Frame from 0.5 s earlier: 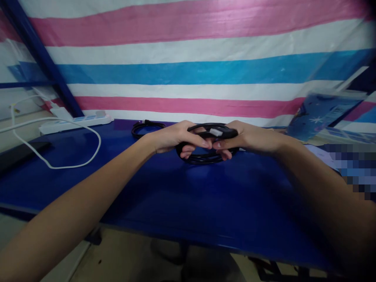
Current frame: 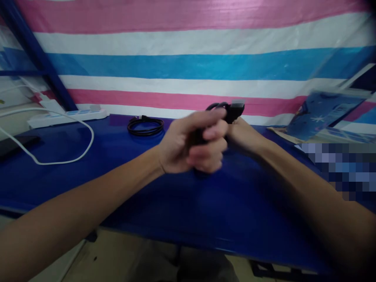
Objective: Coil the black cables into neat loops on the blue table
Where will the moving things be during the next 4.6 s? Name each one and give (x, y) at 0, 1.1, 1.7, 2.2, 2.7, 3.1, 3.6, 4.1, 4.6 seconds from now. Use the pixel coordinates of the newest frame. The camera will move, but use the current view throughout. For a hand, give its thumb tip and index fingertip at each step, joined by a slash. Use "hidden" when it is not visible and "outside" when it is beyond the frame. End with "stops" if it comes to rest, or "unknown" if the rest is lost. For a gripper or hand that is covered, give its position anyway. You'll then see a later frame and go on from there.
black HDMI cable: (216, 125) (202, 136) (160, 111) (141, 122) (144, 122) (140, 121) stops
black HDMI cable: (209, 132) (209, 132) (209, 132) (209, 132) (209, 132) (212, 129) (234, 123) (203, 134) (197, 136)
left hand: (236, 117)/(205, 144) (204, 143)/(180, 145) (154, 95)/(152, 98) (137, 121)/(137, 119) (138, 118)/(139, 116) (148, 102)/(150, 99) (190, 135)/(190, 132) (193, 117)/(194, 117) (183, 110)/(190, 108)
right hand: (205, 118)/(205, 124) (205, 137)/(227, 144) (171, 107)/(176, 107) (149, 117)/(154, 115) (159, 106)/(166, 105) (214, 139)/(215, 139) (258, 107)/(254, 110) (200, 161)/(196, 159) (221, 119)/(216, 125)

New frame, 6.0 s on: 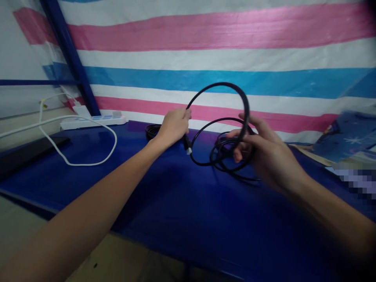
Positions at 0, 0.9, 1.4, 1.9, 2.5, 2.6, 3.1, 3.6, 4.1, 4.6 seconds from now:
black HDMI cable: (220, 129) (226, 138) (239, 137) (233, 146) (230, 144) (232, 145) (218, 138) (212, 134) (226, 147) (220, 129)
right hand: (237, 134)/(237, 116) (203, 162)/(212, 137) (224, 142)/(224, 138) (236, 129)/(228, 142) (228, 142)/(228, 143) (229, 141)/(227, 141) (213, 158)/(221, 150) (252, 134)/(252, 149) (247, 133)/(238, 126) (248, 131)/(250, 126)

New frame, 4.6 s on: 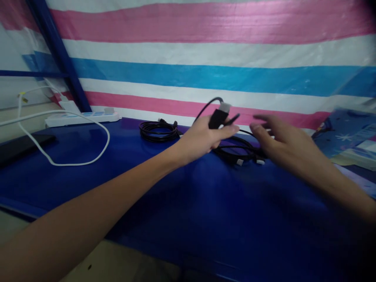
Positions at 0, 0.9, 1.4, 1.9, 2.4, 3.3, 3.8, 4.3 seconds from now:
black HDMI cable: (217, 125) (218, 141) (242, 134) (226, 143) (206, 105) (174, 119) (165, 123) (166, 124)
left hand: (243, 127)/(230, 133) (241, 189)/(221, 184) (281, 188)/(250, 186) (281, 157)/(279, 158) (224, 128)/(203, 134) unknown
right hand: (246, 127)/(247, 122) (251, 116)/(225, 133) (269, 110)/(257, 139) (248, 134)/(240, 152) (298, 104)/(256, 124) (270, 117)/(246, 135) (268, 117)/(247, 136) (256, 122)/(249, 141)

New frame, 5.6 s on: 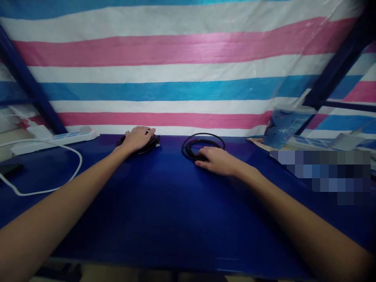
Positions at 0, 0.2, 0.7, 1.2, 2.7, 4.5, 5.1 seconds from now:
black HDMI cable: (203, 148) (202, 149) (188, 154) (184, 149) (180, 149) (173, 166) (192, 158)
right hand: (196, 161)/(198, 159) (199, 165)/(199, 163) (197, 151)/(198, 154) (200, 131)/(193, 143) (175, 158)/(184, 155) unknown

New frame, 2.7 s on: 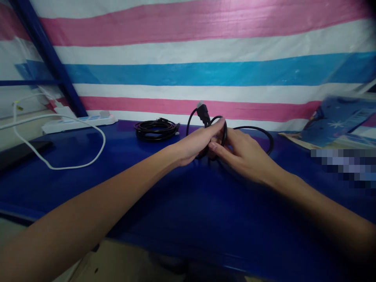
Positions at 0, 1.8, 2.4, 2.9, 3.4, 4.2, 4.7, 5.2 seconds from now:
black HDMI cable: (214, 135) (210, 152) (234, 145) (230, 146) (219, 135) (230, 150) (233, 160) (233, 160)
left hand: (227, 117)/(225, 142) (265, 186)/(260, 199) (233, 138)/(236, 105) (244, 156)/(206, 160) (211, 120)/(199, 129) (229, 161)/(203, 157) (225, 164)/(202, 159) (224, 152)/(209, 151)

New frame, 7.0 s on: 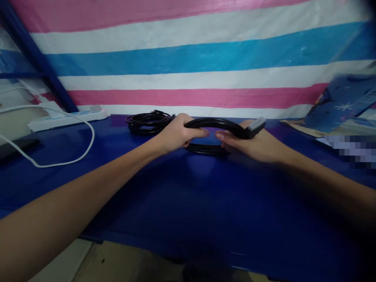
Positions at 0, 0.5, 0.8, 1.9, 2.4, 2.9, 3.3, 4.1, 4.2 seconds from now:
black HDMI cable: (214, 136) (214, 142) (216, 137) (154, 119) (154, 119) (152, 119) (150, 116) stops
left hand: (210, 135)/(192, 140) (210, 148)/(186, 150) (212, 129)/(187, 135) unknown
right hand: (212, 134)/(227, 145) (210, 145)/(226, 148) (213, 128)/(233, 143) (156, 120)/(160, 118) unknown

